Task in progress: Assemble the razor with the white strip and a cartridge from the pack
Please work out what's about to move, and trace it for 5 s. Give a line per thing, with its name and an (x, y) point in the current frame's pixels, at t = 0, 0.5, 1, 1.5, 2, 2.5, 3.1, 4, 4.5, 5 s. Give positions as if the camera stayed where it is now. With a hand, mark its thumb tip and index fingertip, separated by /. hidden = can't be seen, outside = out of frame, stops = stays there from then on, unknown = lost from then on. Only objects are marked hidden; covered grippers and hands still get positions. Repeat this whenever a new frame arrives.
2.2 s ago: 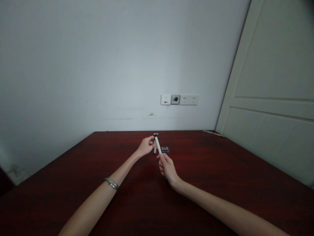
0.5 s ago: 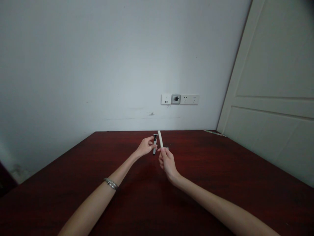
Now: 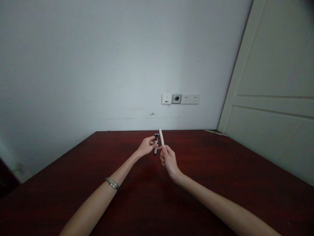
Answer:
white strip-shaped brush: (162, 139) (162, 139) (160, 137) (157, 145) (157, 142) (159, 141) (157, 143) (159, 141) (160, 133) (164, 132)
right hand: (162, 147)/(160, 151) (163, 147)/(160, 151) (161, 145)/(159, 150) (159, 150)/(157, 154) (159, 149)/(157, 153) (159, 149)/(157, 153) (158, 149)/(157, 154) (159, 148)/(157, 153) (164, 134)/(169, 141) (168, 133)/(173, 139)

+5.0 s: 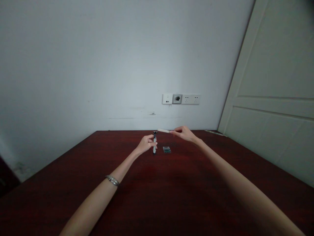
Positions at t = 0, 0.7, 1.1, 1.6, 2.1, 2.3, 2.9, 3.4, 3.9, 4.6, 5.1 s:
right hand: (170, 132)/(175, 138) (167, 134)/(171, 139) (169, 133)/(172, 139) (169, 134)/(172, 140) (171, 134)/(173, 139) (168, 134)/(170, 140) (171, 134)/(174, 140) (173, 134)/(175, 140) (174, 136)/(168, 133) (170, 138)/(165, 136) (171, 138)/(165, 135)

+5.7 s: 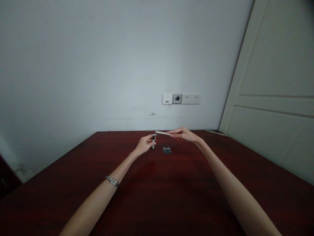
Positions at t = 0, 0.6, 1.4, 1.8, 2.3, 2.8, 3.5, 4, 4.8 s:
white strip-shaped brush: (164, 133) (164, 131) (160, 138) (159, 138) (155, 141) (164, 135) (165, 136) (167, 135) (164, 140)
right hand: (172, 138)/(167, 135) (167, 134)/(165, 129) (162, 145)/(161, 137) (160, 146)/(159, 137) (160, 148)/(157, 140) (169, 141)/(166, 135) (169, 143)/(166, 136) (173, 141)/(169, 135) (171, 143)/(169, 143)

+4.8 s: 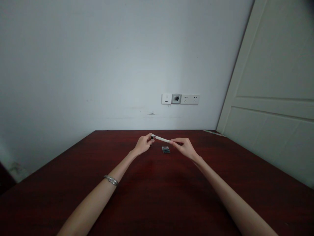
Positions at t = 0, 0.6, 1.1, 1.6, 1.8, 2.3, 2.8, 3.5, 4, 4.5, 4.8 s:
right hand: (170, 143)/(168, 143) (169, 143)/(168, 143) (171, 142)/(166, 138) (171, 143)/(165, 139) (170, 144)/(165, 140) (170, 143)/(165, 138) (163, 144)/(162, 148) (160, 147)/(160, 151) unknown

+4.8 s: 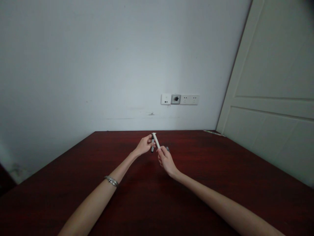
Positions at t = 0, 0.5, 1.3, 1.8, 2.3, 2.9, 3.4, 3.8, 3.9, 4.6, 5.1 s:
white strip-shaped brush: (157, 142) (158, 139) (163, 137) (163, 139) (163, 139) (162, 138) (161, 138) (164, 137) (162, 137) (160, 141) (164, 139)
right hand: (159, 147)/(158, 152) (159, 146)/(158, 151) (166, 142)/(163, 137) (165, 144)/(162, 139) (165, 144)/(163, 139) (167, 144)/(164, 137) (167, 145)/(163, 137) (168, 143)/(165, 136) (167, 144)/(163, 137) (169, 146)/(164, 141) (171, 144)/(167, 139)

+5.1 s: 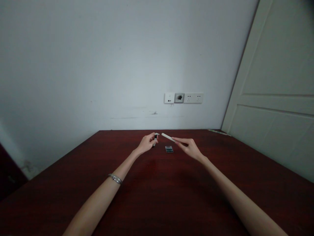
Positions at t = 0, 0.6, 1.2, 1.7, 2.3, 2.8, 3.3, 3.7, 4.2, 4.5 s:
white strip-shaped brush: (169, 138) (169, 135) (164, 140) (164, 141) (162, 139) (165, 139) (165, 139) (164, 139) (164, 140) (170, 131)
right hand: (176, 143)/(172, 138) (173, 142)/(170, 136) (168, 146)/(165, 148) (165, 148)/(163, 149) (165, 146)/(163, 147) (172, 141)/(170, 143) (172, 142)/(169, 144) (173, 141)/(170, 144) (172, 142)/(172, 147) (175, 136)/(172, 137)

